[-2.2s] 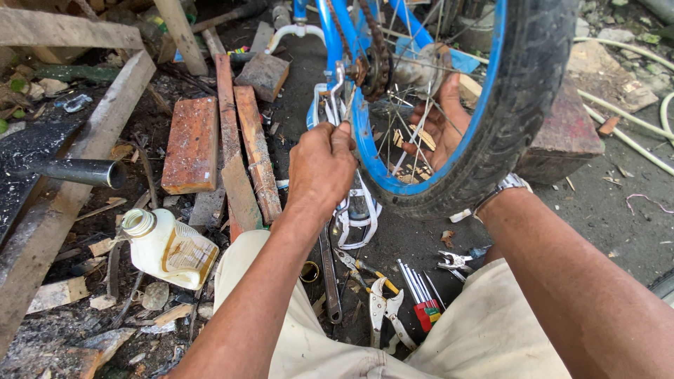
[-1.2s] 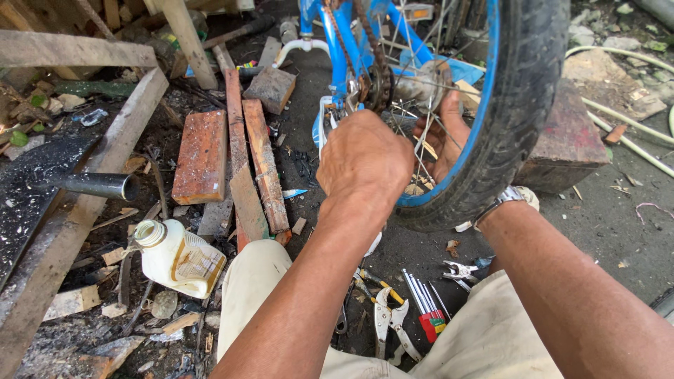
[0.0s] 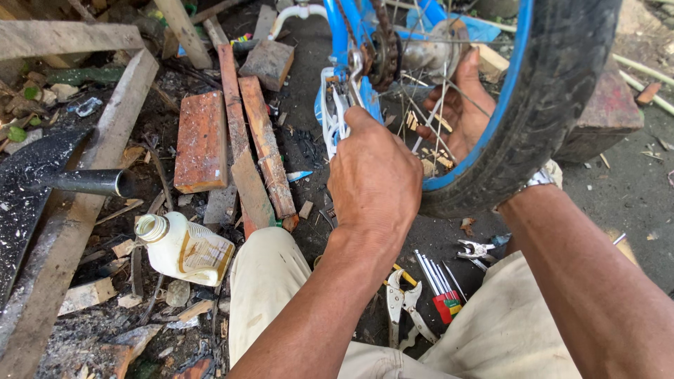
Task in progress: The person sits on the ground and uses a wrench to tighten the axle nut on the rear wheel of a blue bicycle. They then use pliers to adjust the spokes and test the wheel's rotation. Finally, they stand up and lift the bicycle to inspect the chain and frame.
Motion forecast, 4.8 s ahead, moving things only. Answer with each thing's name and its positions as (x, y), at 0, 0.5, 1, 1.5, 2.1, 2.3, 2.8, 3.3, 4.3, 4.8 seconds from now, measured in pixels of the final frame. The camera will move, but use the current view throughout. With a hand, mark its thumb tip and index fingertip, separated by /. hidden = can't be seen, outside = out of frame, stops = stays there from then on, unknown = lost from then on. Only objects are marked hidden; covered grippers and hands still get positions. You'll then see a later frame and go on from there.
silver offset ring wrench: (356, 93) (356, 117) (351, 120) (347, 123) (343, 121) (341, 119) (343, 117) (341, 116) (350, 113) (347, 103)
blue-rimmed bicycle wheel: (493, 89) (486, 95) (484, 97) (487, 106) (486, 106) (485, 106) (479, 90) (475, 82) (480, 78) (482, 80)
left hand: (392, 136)/(364, 131) (375, 153)/(355, 152) (366, 156)/(356, 157) (361, 157)/(329, 111) (354, 141)/(350, 133) (351, 133)/(347, 133) (349, 135)/(345, 133) (355, 141)/(353, 153) (381, 146)/(376, 168) (387, 155)/(379, 159)
right hand: (475, 61)/(437, 80) (473, 66)/(441, 78) (471, 65)/(436, 84) (473, 69)/(434, 82) (470, 63)/(433, 85) (470, 62)/(434, 84) (469, 65)/(435, 84) (464, 69)/(436, 86) (468, 68)/(437, 89) (471, 66)/(437, 87)

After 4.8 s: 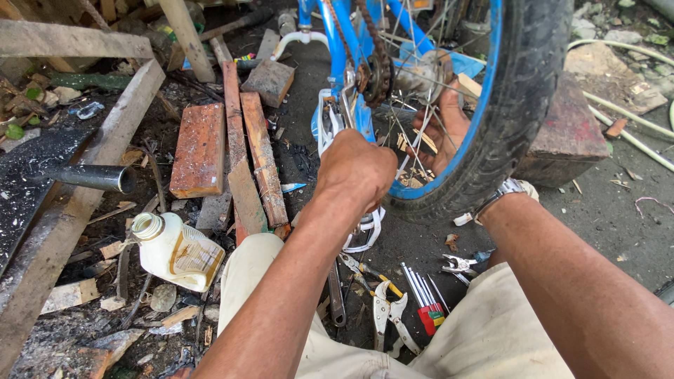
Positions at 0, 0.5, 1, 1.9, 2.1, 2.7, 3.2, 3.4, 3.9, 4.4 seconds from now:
left hand: (380, 159)/(373, 164) (391, 148)/(385, 165) (396, 150)/(392, 165) (401, 146)/(375, 152) (412, 151)/(355, 142) (408, 159)/(364, 143) (394, 161)/(356, 143) (394, 161)/(355, 143) (400, 161)/(359, 143) (393, 165)/(357, 147)

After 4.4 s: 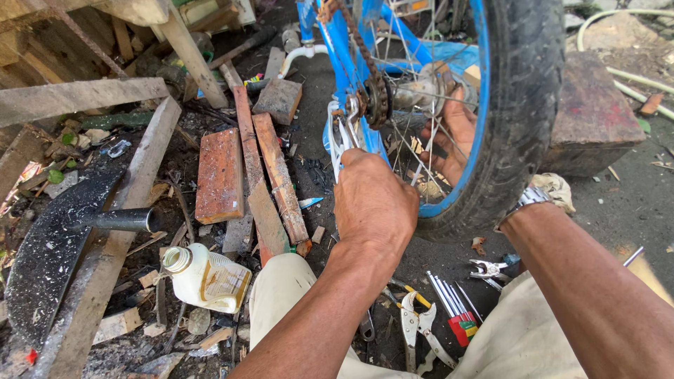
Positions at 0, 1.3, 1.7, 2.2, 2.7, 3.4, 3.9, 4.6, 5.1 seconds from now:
silver offset ring wrench: (352, 133) (352, 131) (351, 131) (350, 130) (357, 131) (436, 146) (372, 193) (411, 91) (419, 85)
blue-rimmed bicycle wheel: (463, 111) (462, 103) (463, 103) (465, 105) (463, 101) (479, 96) (467, 99) (488, 100) (490, 101)
left hand: (399, 185)/(361, 170) (395, 183)/(357, 167) (387, 160)/(358, 167) (384, 159)/(365, 163) (385, 159)/(385, 165) (457, 141)/(463, 145) (389, 195)/(394, 194) (444, 85)/(441, 83) (453, 77)/(453, 81)
right hand: (455, 92)/(430, 105) (456, 95)/(432, 109) (457, 98)/(429, 106) (457, 101)/(433, 108) (454, 102)/(430, 106) (453, 110)/(447, 124) (454, 98)/(436, 99) (453, 104)/(428, 106) (456, 105)/(436, 107)

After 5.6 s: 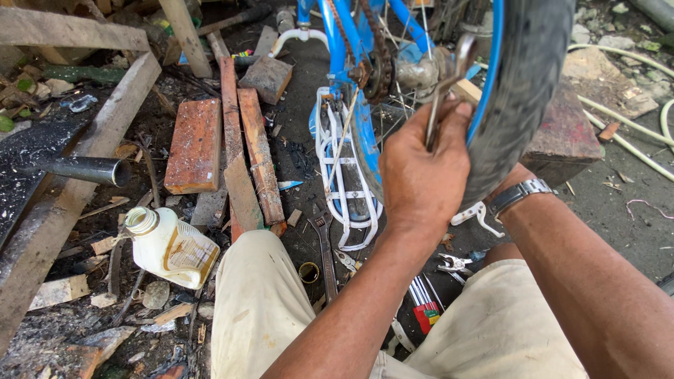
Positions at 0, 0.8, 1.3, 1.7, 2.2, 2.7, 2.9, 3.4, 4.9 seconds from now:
silver offset ring wrench: (435, 114) (371, 102) (398, 47) (416, 48) (407, 58) (453, 36) (436, 95) (349, 189) (385, 105)
blue-rimmed bicycle wheel: (476, 89) (460, 96) (468, 95) (476, 94) (477, 92) (506, 90) (471, 87) (472, 90) (465, 91)
left hand: (463, 107)/(461, 100) (389, 109)/(396, 112) (417, 57)/(434, 65) (434, 49)/(440, 58) (426, 62)/(436, 81) (469, 30)/(470, 44) (454, 92)/(460, 89) (359, 188)/(361, 191) (401, 101)/(411, 107)
right hand: (459, 110)/(445, 116) (441, 97)/(418, 98) (455, 97)/(428, 92) (466, 98)/(438, 92) (465, 100)/(437, 95) (469, 101)/(443, 95) (467, 100)/(443, 94) (462, 82)/(429, 96) (450, 86)/(407, 101)

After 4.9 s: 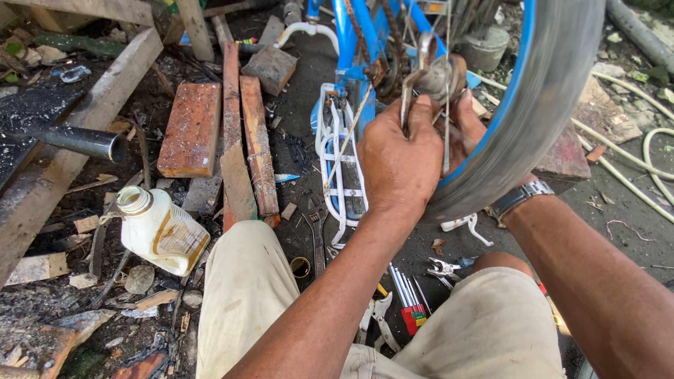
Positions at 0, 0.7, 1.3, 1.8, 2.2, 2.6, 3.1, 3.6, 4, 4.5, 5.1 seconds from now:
silver offset ring wrench: (406, 101) (423, 63) (462, 16) (448, 139) (352, 160) (376, 109) (391, 60) (409, 30) (419, 25) (415, 19) (420, 10)
blue-rimmed bicycle wheel: (480, 97) (482, 95) (513, 94) (481, 90) (480, 96) stops
left hand: (424, 98)/(431, 106) (443, 61)/(456, 71) (482, 17)/(486, 46) (458, 142)/(459, 140) (368, 166)/(371, 161) (395, 118)/(399, 115) (413, 70)/(415, 71) (433, 36)/(438, 39) (440, 29)/(444, 36) (434, 24)/(440, 30) (439, 9)/(442, 28)
right hand: (466, 90)/(420, 101) (464, 96)/(427, 95) (473, 112)/(446, 107) (467, 96)/(436, 104) (468, 95)/(434, 102) (463, 93)/(432, 96) (465, 90)/(432, 96) (465, 88)/(428, 102) (465, 82)/(430, 94) (463, 89)/(436, 91) (457, 91)/(429, 100)

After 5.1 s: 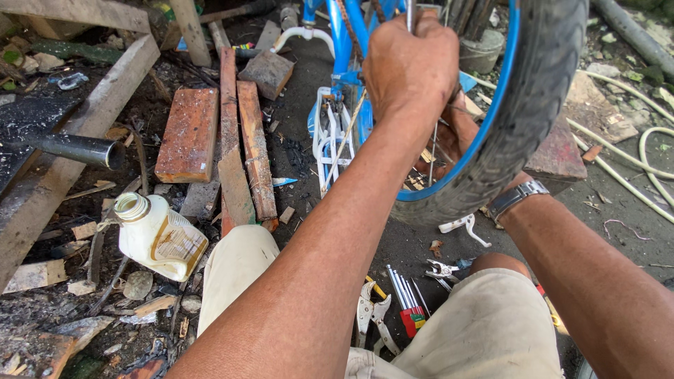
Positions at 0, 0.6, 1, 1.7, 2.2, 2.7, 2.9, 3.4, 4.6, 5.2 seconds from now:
silver offset ring wrench: (411, 16) (442, 9) (392, 161) (366, 150) (379, 116) (384, 97) (391, 85) (395, 63) (410, 36) (399, 35)
blue-rimmed bicycle wheel: (474, 99) (491, 100) (478, 96) (476, 97) (476, 98) (475, 100) (475, 100) (478, 101) (474, 101) (474, 106)
left hand: (429, 14)/(434, 33) outside/(457, 18) (405, 160)/(407, 174) (381, 150)/(390, 163) (396, 117)/(405, 134) (403, 97)/(413, 112) (409, 82)/(419, 97) (415, 61)/(427, 77) (434, 36)/(445, 56) (421, 27)/(420, 53)
right hand: (450, 94)/(424, 103) (451, 96)/(424, 111) (466, 93)/(437, 95) (461, 90)/(427, 98) (458, 92)/(425, 97) (460, 92)/(427, 94) (458, 91)/(419, 95) (460, 90)/(426, 96) (464, 88)/(435, 96) (457, 78)/(426, 100)

